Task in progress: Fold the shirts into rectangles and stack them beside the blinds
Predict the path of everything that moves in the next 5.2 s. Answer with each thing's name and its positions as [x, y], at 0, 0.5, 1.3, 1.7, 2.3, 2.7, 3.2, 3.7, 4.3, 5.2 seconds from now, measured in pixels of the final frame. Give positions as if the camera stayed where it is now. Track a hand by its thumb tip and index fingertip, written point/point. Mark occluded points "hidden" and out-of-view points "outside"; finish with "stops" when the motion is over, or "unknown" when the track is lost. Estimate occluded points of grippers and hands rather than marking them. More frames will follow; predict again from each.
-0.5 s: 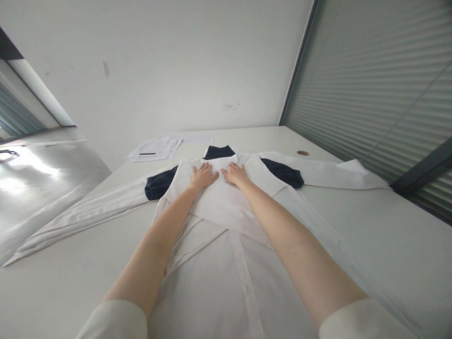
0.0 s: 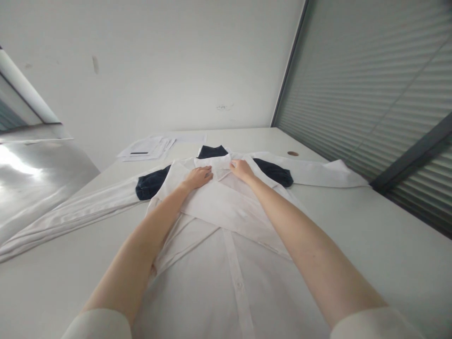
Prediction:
white long-sleeved button-up shirt: [220, 220] [220, 220] [220, 220] [220, 220] [220, 224] [220, 226] [220, 226] [218, 230] stops
left hand: [212, 174]/[214, 170] [231, 201]/[237, 192] [360, 326]/[382, 320] [378, 324]/[379, 315] [385, 310]/[384, 303] [373, 320]/[361, 313] [308, 337]/outside [259, 338]/outside outside outside
right hand: [230, 164]/[230, 164] [258, 171]/[255, 170] [282, 170]/[280, 174] [309, 175]/[306, 182] unknown

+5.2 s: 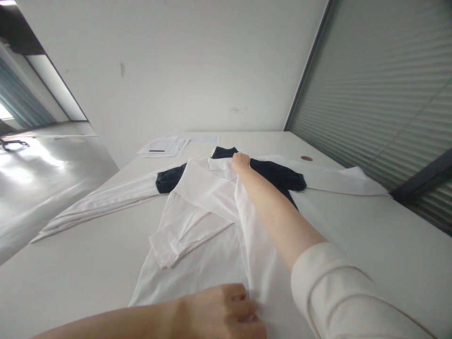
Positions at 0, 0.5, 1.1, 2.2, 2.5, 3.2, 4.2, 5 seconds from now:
white long-sleeved button-up shirt: [226, 228] [228, 227] [224, 225] [223, 226] [224, 226] [222, 232] [217, 234] [218, 229]
left hand: outside/[251, 338] outside/[253, 338] outside outside outside outside [241, 263]/[243, 241] [269, 203]/[257, 186]
right hand: [235, 160]/[235, 160] [245, 143]/[246, 144] [230, 157]/[230, 157] [225, 160]/[228, 157] [228, 151]/[229, 151] [246, 251]/[231, 221] outside/[241, 281] outside

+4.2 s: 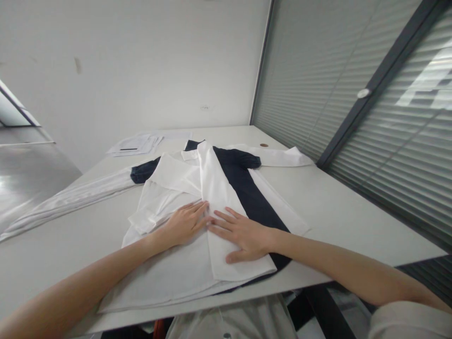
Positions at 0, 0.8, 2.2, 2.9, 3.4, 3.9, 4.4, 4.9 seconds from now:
left hand: [208, 219]/[210, 206] [232, 179]/[224, 168] unknown
right hand: [226, 263]/[207, 229] [242, 304]/[212, 264] [241, 286]/[216, 261] [239, 186]/[253, 194] [228, 176]/[240, 182] [227, 191]/[242, 199] [226, 196]/[238, 200] [234, 176]/[223, 180]

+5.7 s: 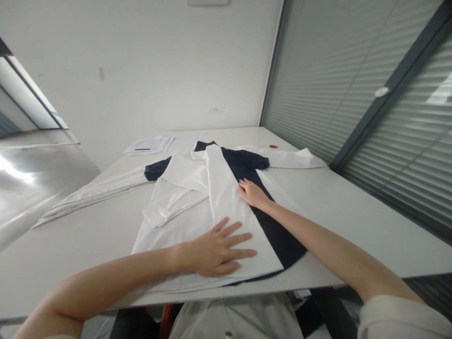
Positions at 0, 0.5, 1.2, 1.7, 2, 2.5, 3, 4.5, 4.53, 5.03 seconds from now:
right hand: [237, 187]/[233, 186] [240, 178]/[237, 185] [241, 171]/[232, 182] [232, 154]/[222, 162] [229, 148]/[220, 154] [227, 142]/[218, 144] [229, 140]/[218, 141] [216, 138]/[209, 142] [216, 138]/[208, 143] [219, 138]/[214, 144]

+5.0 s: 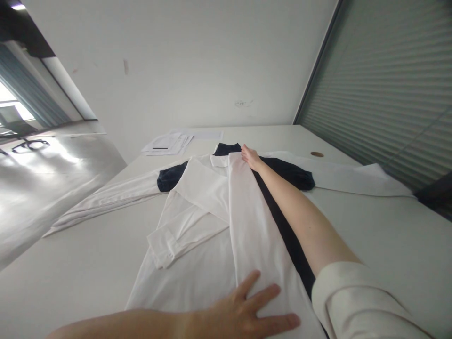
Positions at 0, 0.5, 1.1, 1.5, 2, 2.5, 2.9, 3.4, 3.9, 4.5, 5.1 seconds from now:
left hand: outside outside outside outside outside outside outside [250, 199]/[254, 188] [250, 180]/[248, 171] [251, 175]/[248, 172] [216, 186]/[229, 173]
right hand: [245, 142]/[238, 148] [244, 146]/[238, 152] [242, 150]/[240, 153] [231, 179]/[233, 170] [243, 214]/[241, 196] [267, 276]/[259, 235] [297, 335]/[279, 279] outside/[291, 329] [230, 262]/[226, 225] outside/[222, 310] outside/[191, 315]

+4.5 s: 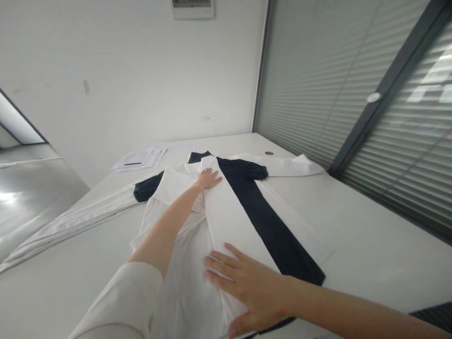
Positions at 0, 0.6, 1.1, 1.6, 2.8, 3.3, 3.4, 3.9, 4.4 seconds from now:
white long-sleeved button-up shirt: [201, 227] [201, 227] [201, 227] [197, 222] [206, 230] [212, 229] [212, 229] [215, 228] [216, 228]
left hand: [221, 174]/[219, 173] [191, 184]/[200, 173] [153, 195]/[157, 186] [155, 197]/[155, 196] [176, 171]/[173, 169] [193, 173]/[192, 170] [193, 170]/[192, 168] [198, 173]/[197, 170] [200, 172]/[200, 173]
right hand: [229, 333]/[204, 272] [179, 307]/[180, 291] outside/[105, 325] [108, 316]/[119, 307] [187, 304]/[200, 309] [200, 312]/[210, 315] [205, 310]/[213, 313] [232, 303]/[244, 310] [239, 301]/[247, 310]

